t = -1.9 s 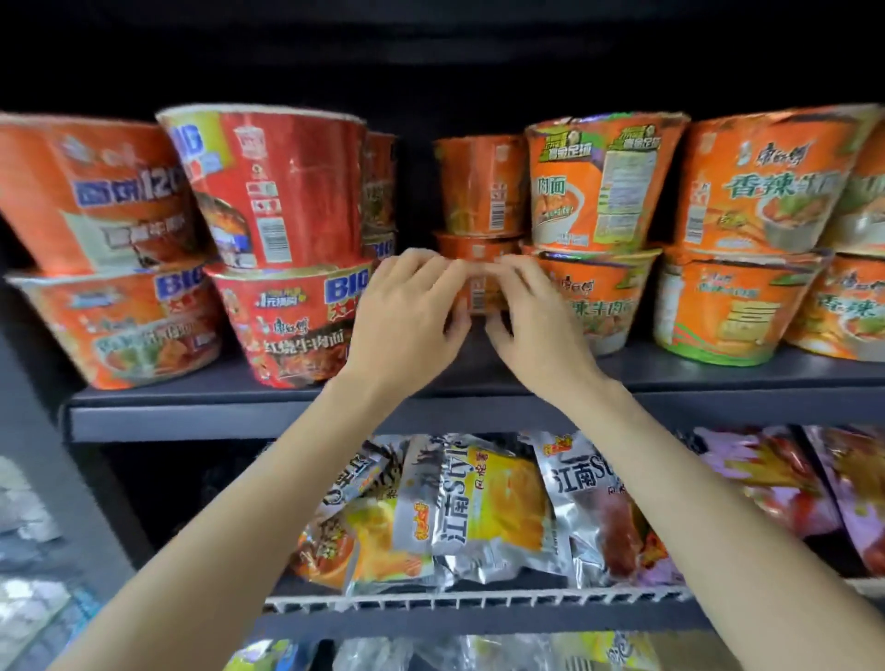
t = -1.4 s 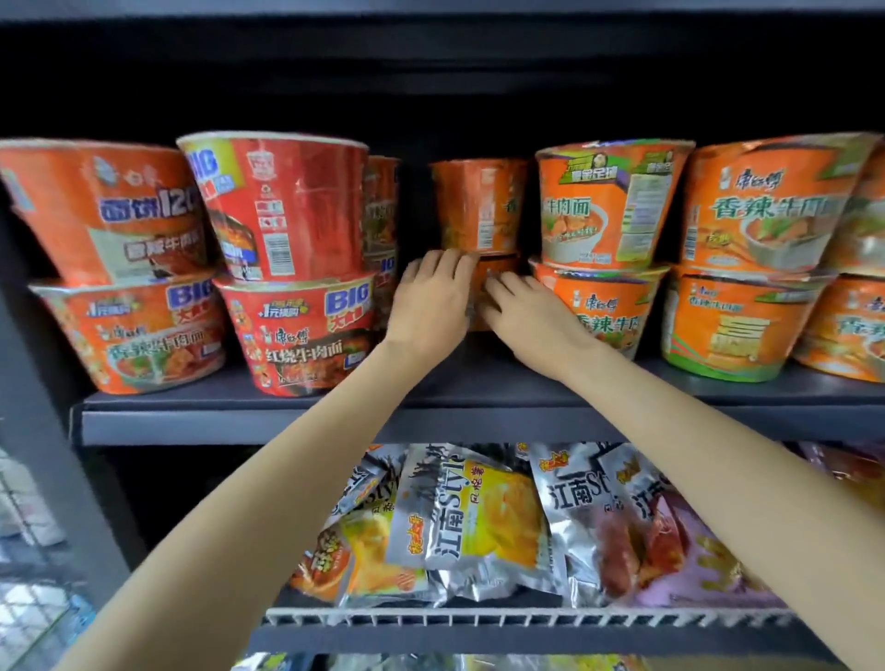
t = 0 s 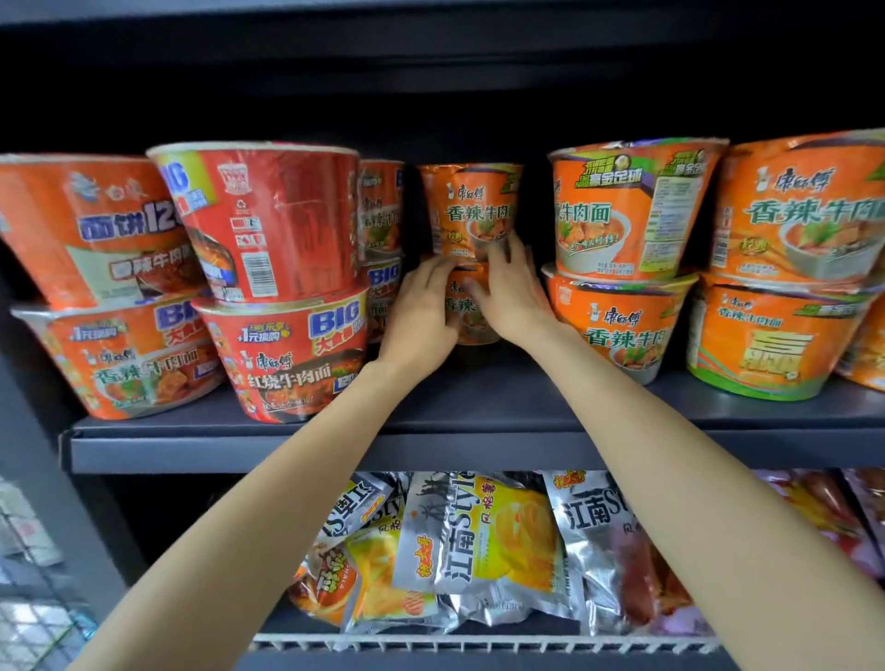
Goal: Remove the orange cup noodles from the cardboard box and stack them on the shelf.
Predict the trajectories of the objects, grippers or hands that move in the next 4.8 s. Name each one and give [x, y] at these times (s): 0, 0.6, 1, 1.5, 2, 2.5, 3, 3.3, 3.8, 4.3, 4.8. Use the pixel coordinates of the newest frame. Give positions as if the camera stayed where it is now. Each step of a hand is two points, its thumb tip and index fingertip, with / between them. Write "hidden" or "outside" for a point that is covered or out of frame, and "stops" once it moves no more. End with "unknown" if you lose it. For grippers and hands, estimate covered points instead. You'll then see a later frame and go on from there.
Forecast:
orange noodle cup: [632, 209] [632, 209] [632, 209] [632, 209] [632, 209] [632, 209] [550, 215] [485, 217] [498, 211] [479, 216] [481, 214]
orange noodle cup: [618, 327] [618, 327] [618, 327] [618, 327] [618, 327] [618, 327] [543, 346] [484, 345] stops
left hand: [446, 311]/[451, 256] [437, 291]/[450, 252] [449, 296]/[450, 261] [451, 281]/[430, 252] [445, 295]/[442, 251] [567, 289]/[519, 216] [556, 328]/[485, 248] [486, 326]/[417, 254] [444, 260]/[431, 197] [474, 288]/[406, 209] [469, 272]/[419, 231]
right hand: [471, 280]/[485, 241] [477, 286]/[481, 244] [452, 227]/[505, 144] [447, 225]/[494, 149] [450, 229]/[499, 153] [662, 287]/[663, 248] [559, 337]/[609, 264] [500, 332]/[539, 267] [496, 231]/[538, 187] [496, 242]/[528, 198] [499, 295]/[542, 233]

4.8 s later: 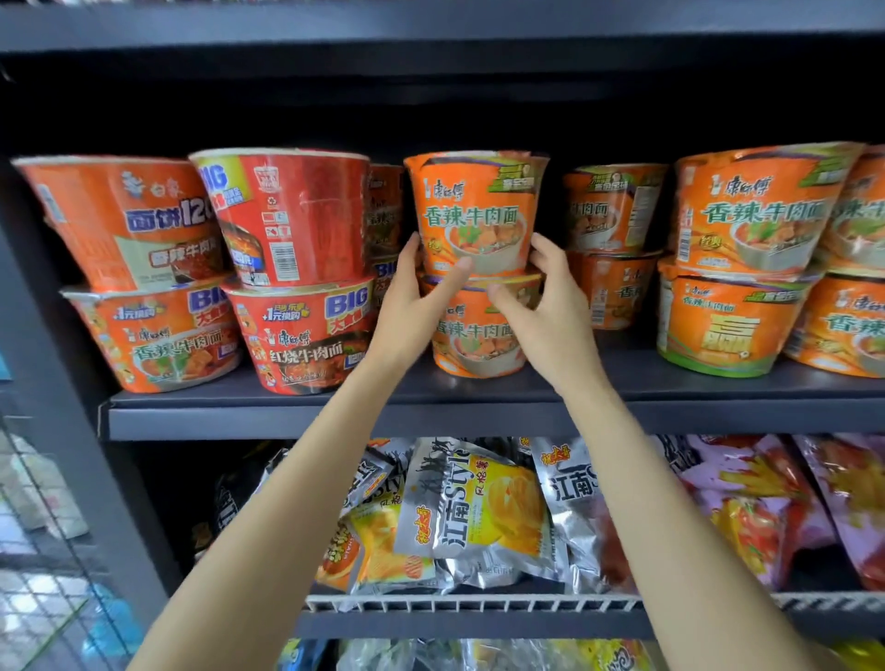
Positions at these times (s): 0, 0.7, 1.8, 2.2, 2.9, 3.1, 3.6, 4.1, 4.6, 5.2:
left hand: [466, 262]/[421, 227] [481, 270]/[412, 233] [628, 283]/[628, 237] [596, 275]/[601, 257] [585, 294]/[593, 246] [614, 228]/[580, 177] [623, 198]/[583, 145] [603, 231]/[559, 191] [592, 227]/[578, 201] [592, 240]/[584, 208]
right hand: [491, 282]/[529, 229] [484, 302]/[530, 237] [683, 328]/[671, 318] [667, 312]/[648, 307] [624, 274]/[619, 232] [636, 230]/[629, 191] [649, 266]/[663, 205] [595, 264]/[662, 200] [615, 253]/[656, 182] [613, 253]/[646, 192]

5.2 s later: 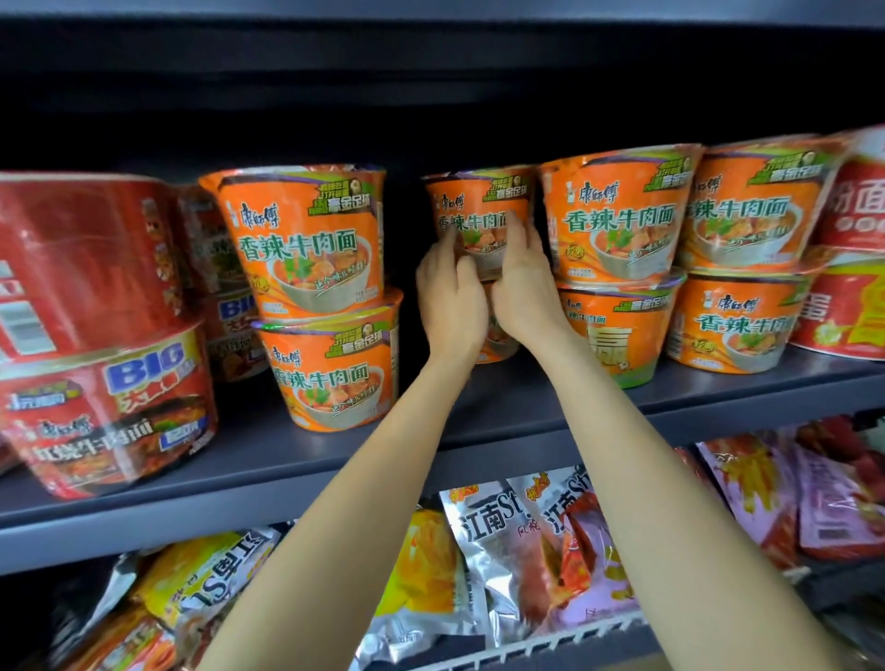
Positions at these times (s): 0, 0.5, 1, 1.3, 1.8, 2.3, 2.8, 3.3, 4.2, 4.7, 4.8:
orange noodle cup: [480, 220] [482, 218] [474, 220] [475, 222] [471, 223] [443, 224] [441, 223] [435, 234] [435, 234] hidden hidden
orange noodle cup: [489, 322] [489, 322] [480, 320] [483, 320] [480, 319] [448, 315] [445, 310] [442, 314] [442, 314] hidden hidden
orange noodle cup: [619, 214] [619, 214] [619, 214] [619, 214] [619, 214] [619, 214] [619, 214] [619, 214] [527, 221] [483, 228] [469, 224]
orange noodle cup: [618, 332] [618, 332] [618, 332] [618, 332] [618, 332] [618, 332] [618, 332] [618, 332] [530, 347] [498, 359] [488, 354]
left hand: [462, 257]/[455, 221] [446, 244]/[444, 218] [467, 298]/[429, 232] [474, 309]/[442, 244] [479, 339]/[482, 269] [351, 329]/[335, 305] [343, 332]/[328, 306] [535, 343]/[511, 279] [523, 319]/[446, 263] [486, 320]/[450, 256] [461, 316]/[451, 270]
right hand: [490, 268]/[515, 200] [498, 275]/[526, 206] [506, 299]/[513, 220] [509, 303]/[511, 221] [497, 322]/[498, 254] [461, 307]/[478, 251] [460, 306]/[452, 239] [649, 325]/[662, 287] [593, 336]/[609, 268] [511, 334]/[541, 282] [490, 337]/[524, 286]

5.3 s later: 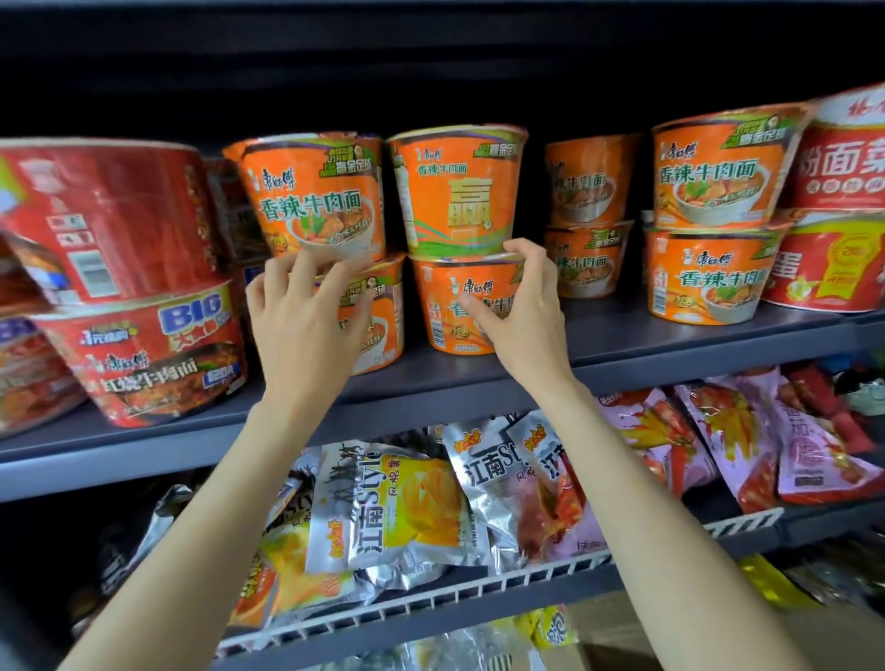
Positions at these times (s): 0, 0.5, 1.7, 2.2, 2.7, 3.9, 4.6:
orange noodle cup: [458, 191] [456, 191] [477, 186] [478, 190] [465, 189] stops
orange noodle cup: [589, 180] [589, 180] [589, 180] [589, 180] [589, 180] [590, 178] [560, 182]
orange noodle cup: [586, 259] [586, 259] [586, 259] [586, 259] [586, 259] [579, 261] [559, 265]
left hand: [363, 281]/[355, 259] [373, 280]/[375, 246] [500, 206]/[402, 163] [455, 248]/[437, 196] [442, 272]/[433, 260] [482, 264]/[468, 253] [478, 255]/[471, 253]
right hand: [466, 293]/[506, 244] [476, 257]/[538, 207] [511, 240]/[522, 183] [467, 234]/[539, 158] [444, 232]/[530, 156] [587, 255]/[585, 221] [562, 234]/[564, 204]

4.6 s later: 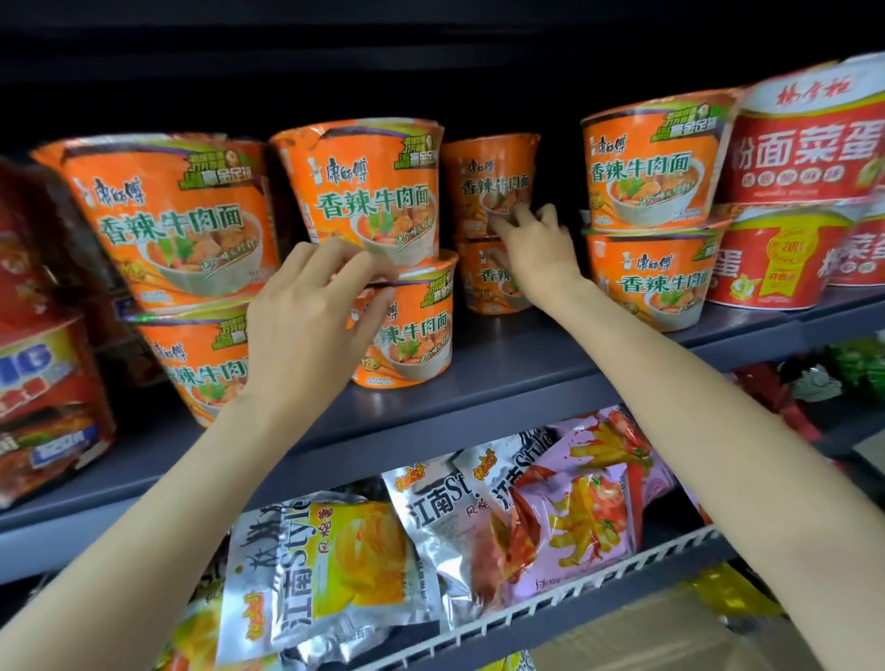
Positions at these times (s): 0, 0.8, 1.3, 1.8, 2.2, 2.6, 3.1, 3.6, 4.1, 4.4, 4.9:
orange noodle cup: [655, 161] [655, 161] [655, 161] [655, 161] [655, 161] [655, 161] [655, 161] [570, 174] [516, 181] stops
orange noodle cup: [654, 277] [654, 277] [654, 277] [654, 277] [654, 277] [654, 277] [654, 277] [578, 295] [523, 299] stops
left hand: [386, 275]/[381, 271] [388, 279]/[381, 274] [386, 278]/[380, 275] [384, 277]/[381, 274] [383, 279]/[380, 276] [381, 280]/[378, 274] [632, 285]/[581, 199] [560, 320]/[545, 234] [403, 281]/[399, 262] [402, 278]/[402, 261] [405, 291]/[398, 263]
right hand: [497, 241]/[497, 208] [483, 211]/[512, 170] [455, 215]/[516, 127] [448, 221]/[523, 133] [468, 258]/[519, 180] [472, 257]/[521, 179] [680, 231]/[733, 176] [581, 273]/[629, 207] [518, 277]/[570, 216] [488, 305]/[594, 194] [519, 243]/[629, 156]

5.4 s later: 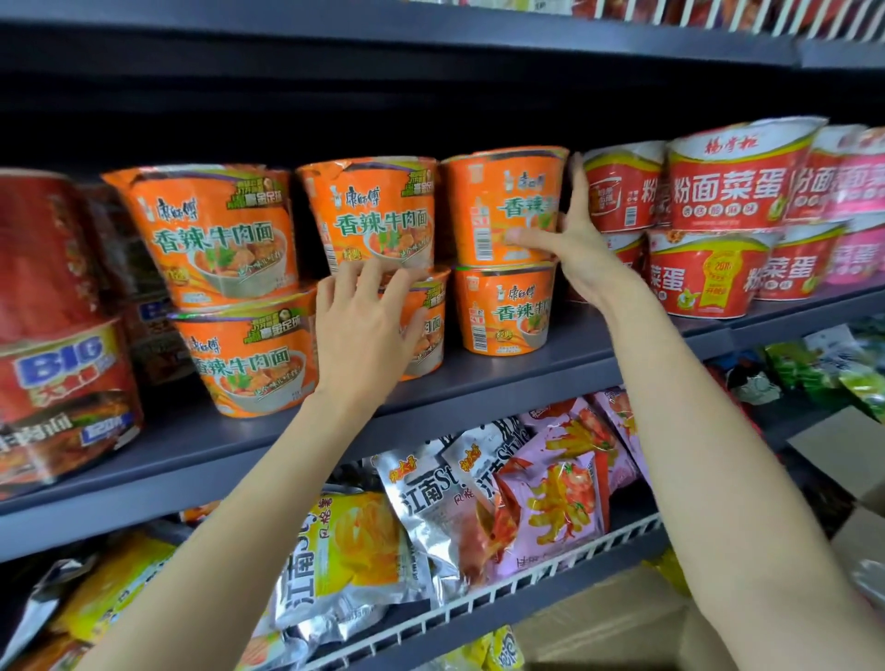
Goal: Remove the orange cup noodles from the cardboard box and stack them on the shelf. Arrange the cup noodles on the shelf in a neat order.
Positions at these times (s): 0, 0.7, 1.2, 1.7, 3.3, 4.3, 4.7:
left hand: [414, 303]/[405, 271] [411, 304]/[406, 270] [410, 304]/[405, 272] [406, 313]/[405, 279] outside outside outside
right hand: [499, 244]/[570, 166] [477, 270]/[571, 182] [481, 269]/[566, 203] [467, 237]/[561, 160] unknown

